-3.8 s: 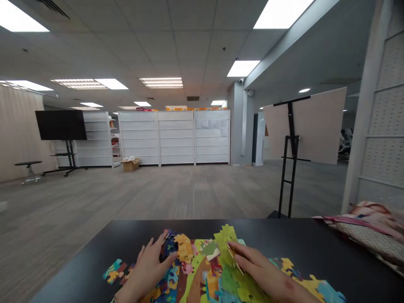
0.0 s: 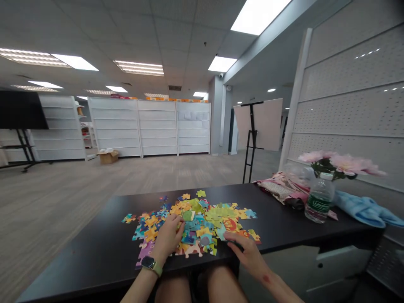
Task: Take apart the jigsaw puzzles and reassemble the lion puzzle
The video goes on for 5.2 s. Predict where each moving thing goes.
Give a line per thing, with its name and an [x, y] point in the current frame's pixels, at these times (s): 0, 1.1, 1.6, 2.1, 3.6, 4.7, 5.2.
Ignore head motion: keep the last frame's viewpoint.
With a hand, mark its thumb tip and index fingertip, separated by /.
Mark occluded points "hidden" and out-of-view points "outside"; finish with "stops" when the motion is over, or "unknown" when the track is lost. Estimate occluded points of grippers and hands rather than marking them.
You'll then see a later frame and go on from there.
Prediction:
pile of colorful jigsaw pieces: [193, 226] [199, 226] [198, 226] [197, 222] [197, 225] [196, 221] [195, 211]
mint green puzzle section: [234, 242] [242, 225] [252, 213] [264, 217] [264, 217] [264, 217] hidden
clump of green jigsaw pieces: [220, 214] [220, 214] [224, 213] [218, 216] [229, 213] [226, 213] [229, 217]
left hand: [183, 222]/[185, 225] [204, 223]/[208, 218] [221, 230]/[222, 211] [219, 229]/[218, 213] [223, 210]/[222, 197] [194, 198]/[197, 198] [197, 192]/[198, 188]
right hand: [229, 241]/[223, 237] [240, 225]/[234, 222] [250, 216]/[245, 208] [222, 212]/[219, 207] [226, 201]/[226, 198] [216, 201]/[213, 198] [217, 192]/[213, 192]

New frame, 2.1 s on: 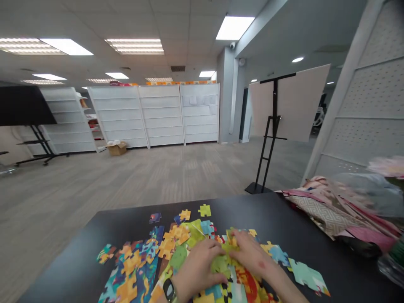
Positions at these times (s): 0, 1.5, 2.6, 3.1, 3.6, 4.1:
pile of colorful jigsaw pieces: [196, 265] [193, 284] [193, 271] [191, 256] [193, 255] [196, 258]
clump of green jigsaw pieces: [227, 248] [244, 253] [239, 248] [243, 253] stops
left hand: [230, 292]/[228, 259] [236, 262]/[234, 234] [191, 230]/[196, 229] [194, 224]/[197, 215] [204, 249]/[202, 217] [201, 236]/[201, 229]
right hand: [234, 252]/[229, 240] [241, 256]/[240, 241] [225, 242]/[220, 232] [225, 220]/[219, 218] [209, 238]/[202, 225] [241, 228]/[235, 224]

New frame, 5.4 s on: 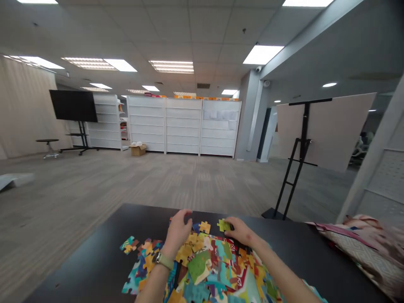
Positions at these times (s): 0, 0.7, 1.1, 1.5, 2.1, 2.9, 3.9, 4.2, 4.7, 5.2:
pile of colorful jigsaw pieces: [211, 271] [197, 270] [196, 269] [206, 282] [208, 299] outside [217, 294] [217, 295] [211, 295] [218, 295]
left hand: [190, 223]/[194, 216] [186, 252]/[189, 239] [186, 236]/[189, 230] [190, 252]/[206, 250] [199, 270]/[212, 261] [200, 260]/[204, 242] outside/[197, 290] [184, 269]/[192, 266] outside/[183, 278] outside
right hand: [227, 234]/[222, 222] [204, 236]/[198, 221] [212, 231]/[208, 226] [208, 269]/[205, 257] [226, 242]/[221, 241] outside outside outside outside outside

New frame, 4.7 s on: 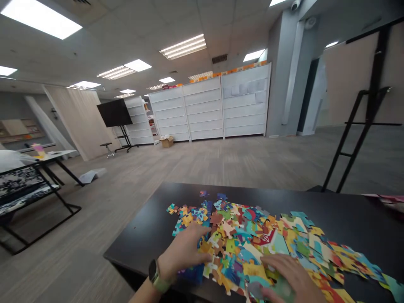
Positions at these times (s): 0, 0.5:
left hand: [213, 252]/[215, 231] [213, 248]/[217, 252]
right hand: [263, 287]/[260, 261] [253, 278]/[249, 261]

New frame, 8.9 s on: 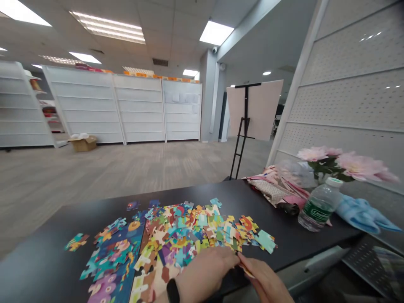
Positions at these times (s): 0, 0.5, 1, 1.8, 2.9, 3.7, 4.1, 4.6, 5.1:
left hand: [227, 264]/[241, 265] [179, 248]/[185, 234] [227, 250]/[225, 228] [224, 244]/[217, 226] [210, 221]/[215, 212] [210, 233]/[215, 214] [211, 232]/[209, 219] [220, 240]/[220, 226] [149, 276]/[155, 246]
right hand: [249, 273]/[235, 257] [221, 242]/[219, 222] [230, 235]/[226, 218] [230, 230]/[227, 227] [224, 239]/[219, 217] [244, 217]/[235, 212] [239, 239]/[236, 228] [238, 229]/[235, 222] [180, 301]/[171, 265]

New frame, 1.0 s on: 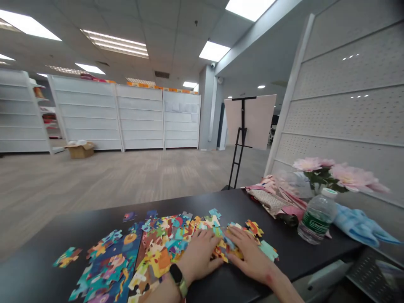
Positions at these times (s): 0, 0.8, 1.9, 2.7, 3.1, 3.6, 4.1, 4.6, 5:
pile of colorful jigsaw pieces: [189, 244] [184, 240] [186, 245] [188, 243] [186, 244] [182, 248] [186, 244] [192, 242] [191, 253]
brown and cream cow puzzle section: hidden hidden hidden hidden hidden hidden [157, 298] [174, 299] outside
left hand: [227, 265]/[224, 241] [224, 258]/[216, 238] [209, 233]/[214, 223] [209, 245]/[214, 226] [210, 245]/[208, 230] [219, 254]/[220, 238] [144, 295]/[151, 261] outside outside
right hand: [229, 248]/[225, 230] [230, 242]/[226, 240] [223, 252]/[218, 228] [243, 228]/[235, 223] [238, 253]/[236, 240] [237, 241]/[234, 234] outside/[168, 282] [202, 292]/[195, 270] outside

